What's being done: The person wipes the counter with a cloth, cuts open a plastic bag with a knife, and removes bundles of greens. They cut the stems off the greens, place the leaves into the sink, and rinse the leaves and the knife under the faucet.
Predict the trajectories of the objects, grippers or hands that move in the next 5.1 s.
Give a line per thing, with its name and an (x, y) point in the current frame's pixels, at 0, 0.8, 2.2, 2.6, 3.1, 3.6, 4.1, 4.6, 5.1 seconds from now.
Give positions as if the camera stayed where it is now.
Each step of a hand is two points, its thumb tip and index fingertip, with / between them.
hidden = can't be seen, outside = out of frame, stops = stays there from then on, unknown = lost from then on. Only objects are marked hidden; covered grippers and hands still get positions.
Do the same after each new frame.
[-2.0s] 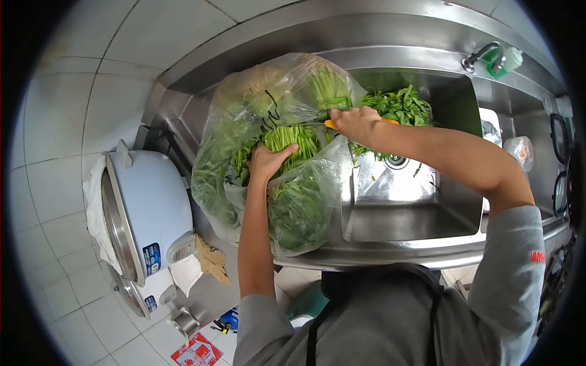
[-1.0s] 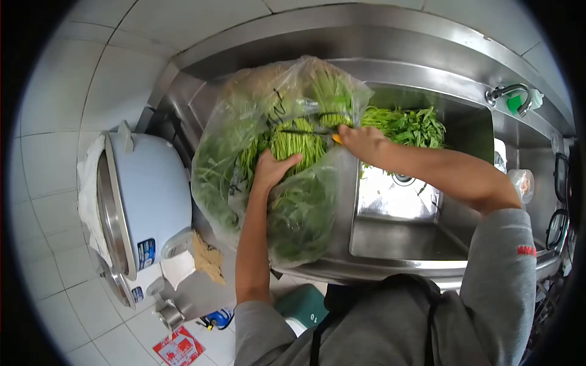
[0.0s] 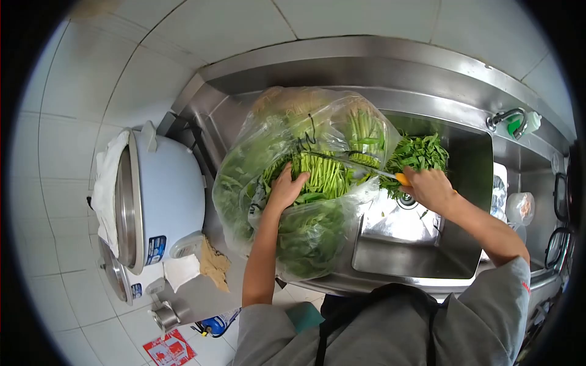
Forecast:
orange-handled knife: (377, 170) (382, 170) (360, 161) (368, 182) (378, 216) (337, 237) (348, 252) (347, 240) (520, 223)
bunch of leafy greens: (317, 201) (316, 200) (315, 201) (317, 181) (317, 210) (284, 208) (275, 208) (288, 209) (517, 228)
left hand: (307, 170)/(287, 162) (303, 171)/(292, 160) (305, 168)/(301, 160) (310, 163)/(305, 158) (321, 185)/(318, 166) (279, 199)/(272, 180) (274, 202)/(258, 174) (295, 198)/(262, 160) unknown
right hand: (404, 188)/(412, 175) (404, 184)/(412, 165) (368, 171)/(368, 162) (385, 181)/(388, 171) (377, 233)/(395, 236) (344, 262)/(361, 249) (354, 274)/(372, 269) (347, 264)/(366, 254) (489, 266)/(508, 253)

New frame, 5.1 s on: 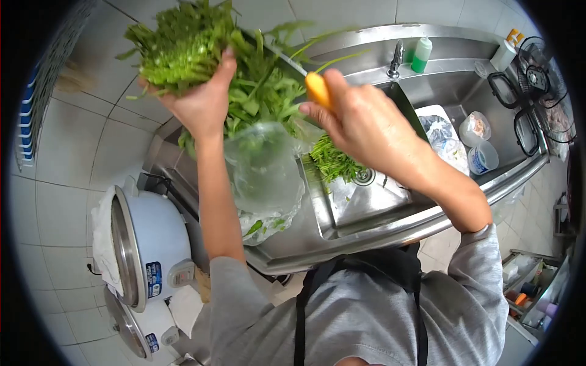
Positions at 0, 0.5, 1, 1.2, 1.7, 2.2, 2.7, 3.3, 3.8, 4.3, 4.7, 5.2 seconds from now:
orange-handled knife: (302, 72) (395, 98) (368, 143) (398, 151) (376, 166) (398, 175) (358, 167) (336, 159) (348, 182) (298, 167) (294, 159) (262, 183)
clear plastic produce bag: (261, 169) (261, 169) (261, 169) (261, 169) (261, 169) (261, 169) (256, 177) (245, 186) (249, 181) (244, 198) (239, 204) (234, 216)
bunch of leafy greens: (220, 69) (352, 94) (355, 161) (360, 172) (357, 162) (352, 168) stops
bunch of leafy greens: (234, 194) (234, 194) (234, 194) (234, 194) (234, 194) (234, 194) (234, 194) (234, 194) (226, 189) (237, 208) (234, 208) (243, 219)
left hand: (231, 48)/(163, 47) (362, 79)/(317, 81) (341, 156)/(333, 176) (342, 174)/(336, 187) (333, 161)/(333, 164) (364, 175)/(350, 170) (281, 190)/(246, 178) (232, 191)/(225, 194) (242, 173)/(213, 168) (235, 194)/(212, 177) (226, 203)/(210, 185) (243, 212)/(217, 197)
right hand: (311, 106)/(336, 97) (397, 111)/(411, 103) (370, 151)/(377, 141) (407, 160)/(414, 151) (376, 169)/(377, 174) (403, 180)/(412, 182) (364, 174)/(370, 175) (353, 170)/(367, 167) (374, 194)/(388, 188) (312, 175)/(320, 163) (316, 165)/(322, 152) (274, 186)/(280, 174)

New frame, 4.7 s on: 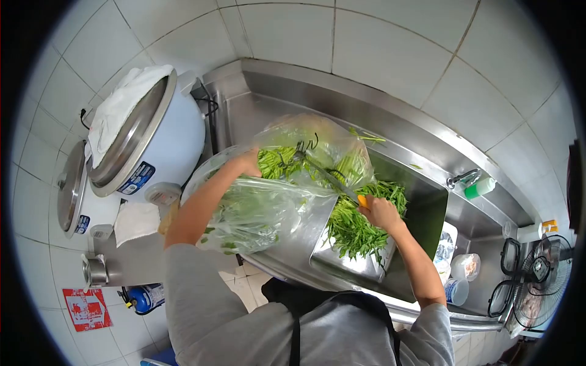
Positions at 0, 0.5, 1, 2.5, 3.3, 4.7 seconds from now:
orange-handled knife: (346, 188) (315, 188) (295, 173) (315, 148) (341, 165) (323, 180)
clear plastic produce bag: (275, 185) (276, 192) (277, 165) stops
bunch of leafy greens: (261, 181) (263, 197) (270, 200) (267, 172) (263, 160) (271, 139)
left hand: (260, 173)/(257, 144) (272, 194)/(257, 160) (278, 191)/(268, 175) (265, 151)/(255, 146) (265, 150)/(258, 132) (275, 145)/(257, 106)
right hand: (359, 207)/(370, 201) (325, 199)/(334, 193) (303, 185)/(310, 176) (316, 153)/(322, 147) (353, 174)/(360, 172) (320, 199)/(334, 193)

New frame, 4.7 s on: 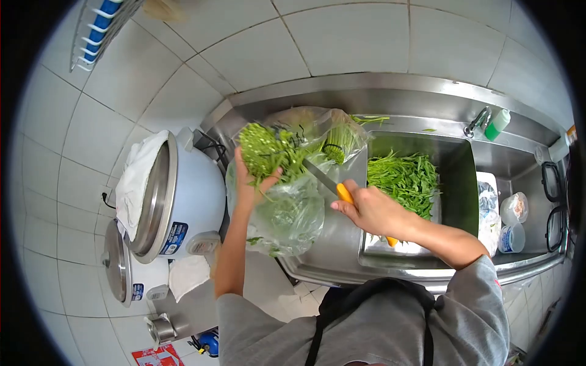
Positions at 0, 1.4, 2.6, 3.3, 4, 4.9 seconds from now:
orange-handled knife: (333, 185) (445, 200) (448, 213) (435, 214) (437, 211) (414, 218)
clear plastic produce bag: (293, 178) (293, 178) (293, 178) (303, 166) (308, 161) (272, 148)
bunch of leafy greens: (273, 165) (406, 186) (404, 190) stops
left hand: (281, 168)/(250, 140) (385, 182)/(365, 181) (384, 128)/(382, 124) (298, 161)/(284, 158) (312, 145)/(310, 134) (219, 109)/(228, 107)
right hand: (337, 204)/(349, 192) (442, 207)/(452, 203) (448, 232)/(456, 232) (438, 233)/(445, 233) (438, 230)/(446, 230) (420, 240)/(426, 229)

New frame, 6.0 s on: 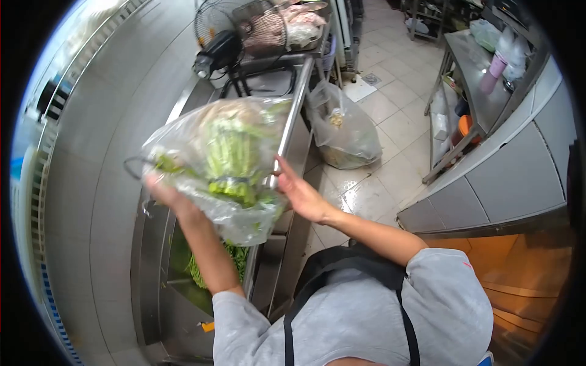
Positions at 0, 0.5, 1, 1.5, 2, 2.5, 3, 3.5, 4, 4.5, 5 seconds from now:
orange-handled knife: (198, 327) (198, 327) (198, 327) (198, 327) (198, 327) (198, 327) (198, 327) (198, 327) (202, 330) (191, 281) (190, 260)
clear plastic produce bag: (224, 165) (361, 75) (345, 84) (346, 86) (355, 86) hidden hidden hidden hidden hidden hidden
large translucent trash bag: (343, 130) (343, 130) (344, 121) (345, 112) (344, 126) (349, 133) (349, 133) hidden hidden hidden hidden
left hand: (150, 164)/(161, 156) (318, 68)/(325, 68) (316, 91)/(320, 92) (325, 89)/(323, 90) (343, 123)/(339, 125) (321, 116)/(319, 112) (205, 272)/(204, 269) (203, 305)/(200, 300) (180, 345)/(179, 348) (176, 312)/(169, 317) (159, 324)/(158, 331)
right hand: (279, 177)/(277, 154) (377, 134)/(377, 137) (353, 111)/(355, 111) (368, 82)/(364, 84) (373, 76)/(372, 78) (350, 98)/(353, 100) (255, 131)/(257, 130) (183, 322)/(180, 321) (209, 327)/(205, 319) (206, 288)/(194, 281) (214, 267)/(206, 257)

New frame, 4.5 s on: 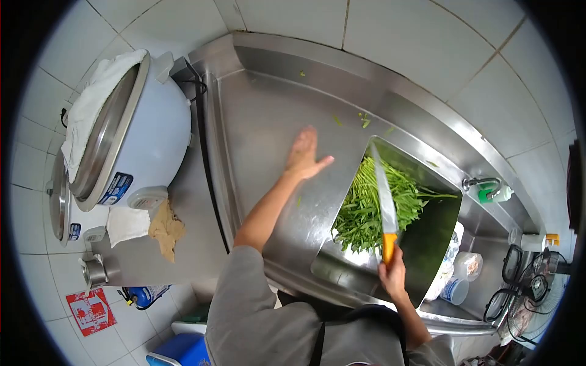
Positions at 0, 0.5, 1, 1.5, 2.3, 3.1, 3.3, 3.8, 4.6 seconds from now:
orange-handled knife: (387, 216) (419, 233) (427, 229) (426, 234) (433, 254) (426, 253) (430, 260) (437, 265) (428, 252)
left hand: (329, 154)/(313, 128) (284, 84)/(268, 73) (340, 93)/(326, 85) (342, 99)/(330, 93) (326, 102)/(313, 86) (395, 147)/(408, 132) (365, 156)/(382, 140) (418, 166)/(424, 164) (315, 218)/(298, 177)
right hand: (383, 262)/(394, 242) (407, 283)/(418, 266) (412, 278)/(425, 263) (413, 281)/(425, 265) (413, 297)/(427, 283) (414, 295)/(425, 281) (414, 302)/(427, 290) (416, 304)/(429, 292) (415, 296)/(424, 280)

